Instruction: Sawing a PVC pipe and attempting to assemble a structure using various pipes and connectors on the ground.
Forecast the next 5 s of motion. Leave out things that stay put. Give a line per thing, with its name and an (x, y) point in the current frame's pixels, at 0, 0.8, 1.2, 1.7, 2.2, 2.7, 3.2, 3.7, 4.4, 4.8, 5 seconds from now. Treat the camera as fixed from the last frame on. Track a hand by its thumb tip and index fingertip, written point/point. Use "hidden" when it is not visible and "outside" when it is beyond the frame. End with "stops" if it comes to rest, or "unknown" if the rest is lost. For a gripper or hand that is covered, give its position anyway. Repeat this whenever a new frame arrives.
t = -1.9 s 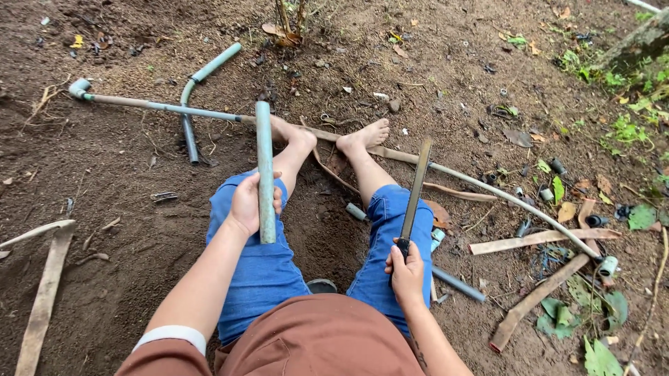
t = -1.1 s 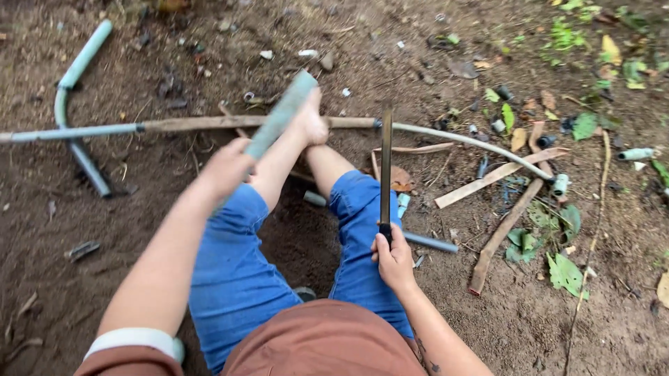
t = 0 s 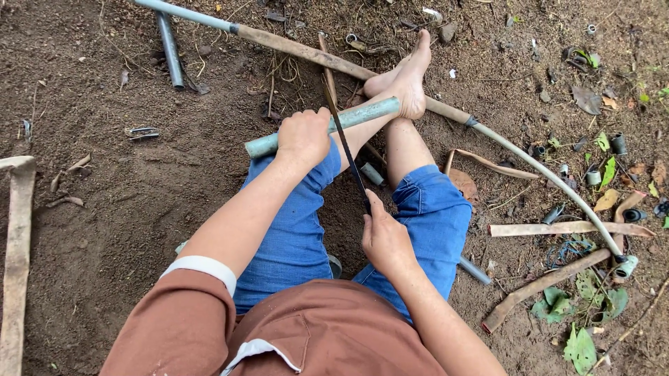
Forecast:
hacksaw blade with black handle: (348, 153) (339, 143) (336, 136) (338, 140) (335, 130) (336, 124) (333, 123) (334, 128) (327, 106) (327, 98) (332, 120)
right hand: (368, 219)/(367, 192) (361, 206)/(362, 190) (358, 200)/(360, 191) (358, 203)/(360, 195) (355, 196)/(356, 187) (356, 191)/(358, 181) (350, 190)/(353, 182) (355, 191)/(358, 179) (350, 179)/(355, 160) (349, 177)/(354, 160) (353, 186)/(357, 171)

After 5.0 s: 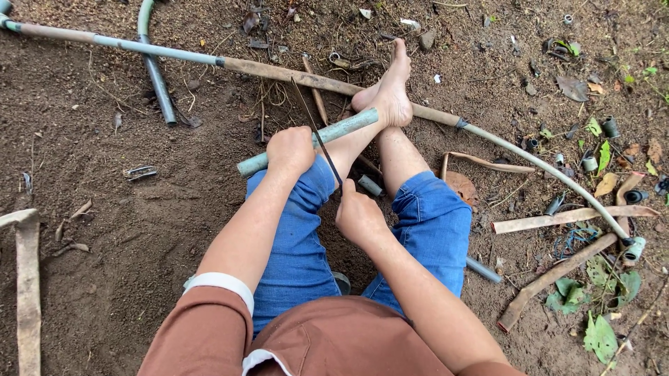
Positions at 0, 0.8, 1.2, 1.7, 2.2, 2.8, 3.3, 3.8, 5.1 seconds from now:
hacksaw blade with black handle: (319, 140) (320, 143) (314, 137) (317, 138) (314, 135) (308, 120) (313, 132) (318, 140) (318, 143)

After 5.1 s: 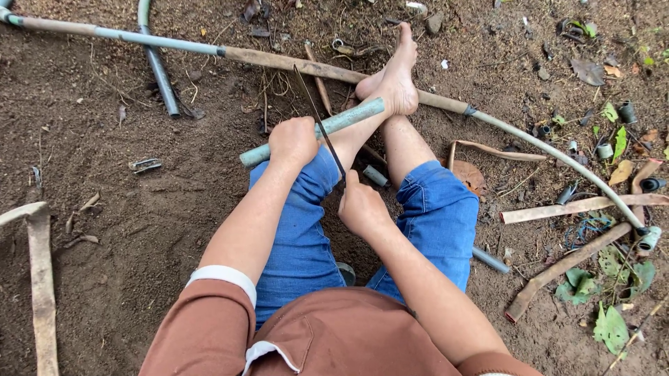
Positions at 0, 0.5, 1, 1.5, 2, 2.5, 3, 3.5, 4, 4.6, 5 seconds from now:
hacksaw blade with black handle: (322, 129) (321, 125) (319, 116) (316, 111) (317, 112) (322, 123) (321, 126) (322, 128) (320, 117) (316, 109) (315, 109)
right hand: (349, 190)/(351, 179) (348, 188)/(350, 174) (346, 184)/(350, 166) (343, 178)/(346, 163) (343, 181)/(347, 162) (348, 187)/(350, 169) (349, 188)/(353, 172) (348, 190)/(351, 174) (346, 184)/(349, 168) (344, 176)/(345, 161) (341, 177)/(344, 162)

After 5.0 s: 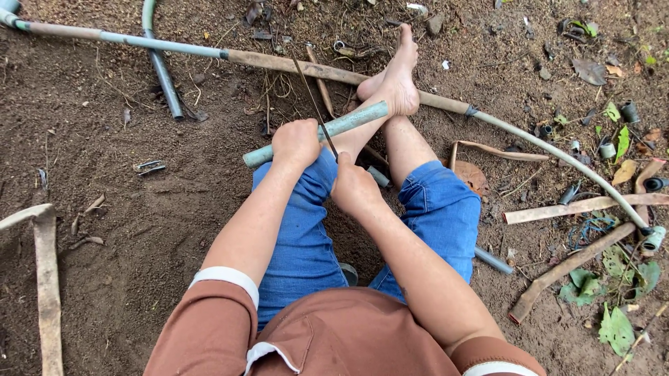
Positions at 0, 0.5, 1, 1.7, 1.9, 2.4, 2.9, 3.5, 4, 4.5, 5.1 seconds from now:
hacksaw blade with black handle: (317, 111) (318, 113) (320, 116) (325, 132) (319, 118) (320, 120) (323, 129) (326, 136) (324, 132) (325, 137) (318, 116)
right hand: (343, 178)/(345, 163) (344, 180)/(347, 165) (347, 182)/(348, 165) (349, 195)/(352, 182) (345, 184)/(347, 169) (348, 187)/(350, 172) (351, 194)/(353, 180) (354, 195)/(356, 184) (352, 197)/(353, 184) (353, 200)/(355, 188) (346, 183)/(347, 165)

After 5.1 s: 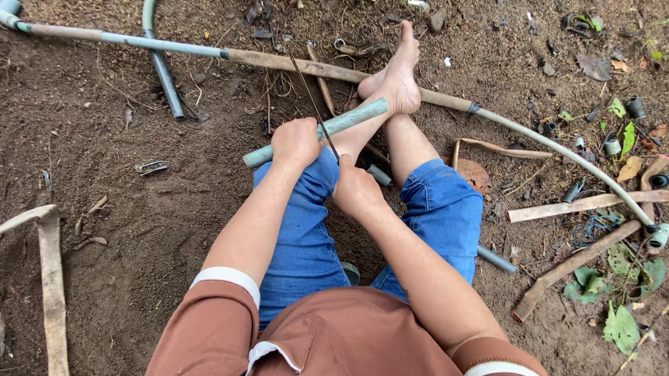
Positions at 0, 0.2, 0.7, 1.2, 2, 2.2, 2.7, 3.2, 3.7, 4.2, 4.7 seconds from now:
hacksaw blade with black handle: (318, 113) (324, 129) (328, 138) (329, 140) (321, 123) (325, 133) (320, 132) (317, 120) (319, 112) (320, 115) (318, 121)
right hand: (347, 179)/(348, 162) (352, 192)/(354, 178) (359, 201)/(359, 190) (359, 206)/(360, 193) (350, 188)/(350, 174) (354, 196)/(356, 180) (345, 197)/(348, 179) (343, 181)/(344, 164) (341, 170)/(343, 153) (342, 175)/(346, 157) (341, 185)/(343, 172)

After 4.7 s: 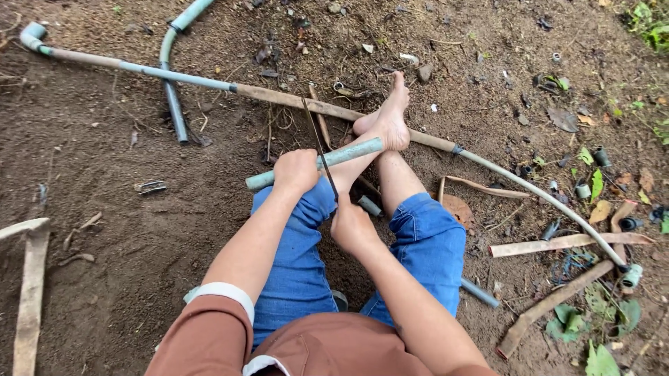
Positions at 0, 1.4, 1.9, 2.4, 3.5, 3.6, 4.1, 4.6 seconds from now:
hacksaw blade with black handle: (322, 155) (324, 162) (323, 157) (321, 148) (325, 164) (327, 168) (328, 169) (321, 156)
right hand: (342, 213)/(344, 201) (345, 219)/(349, 205) (346, 213)/(348, 199) (344, 208)/(347, 192) (349, 222)/(351, 207) (350, 226)/(352, 211) (352, 224)/(352, 213) (348, 213)/(348, 201)

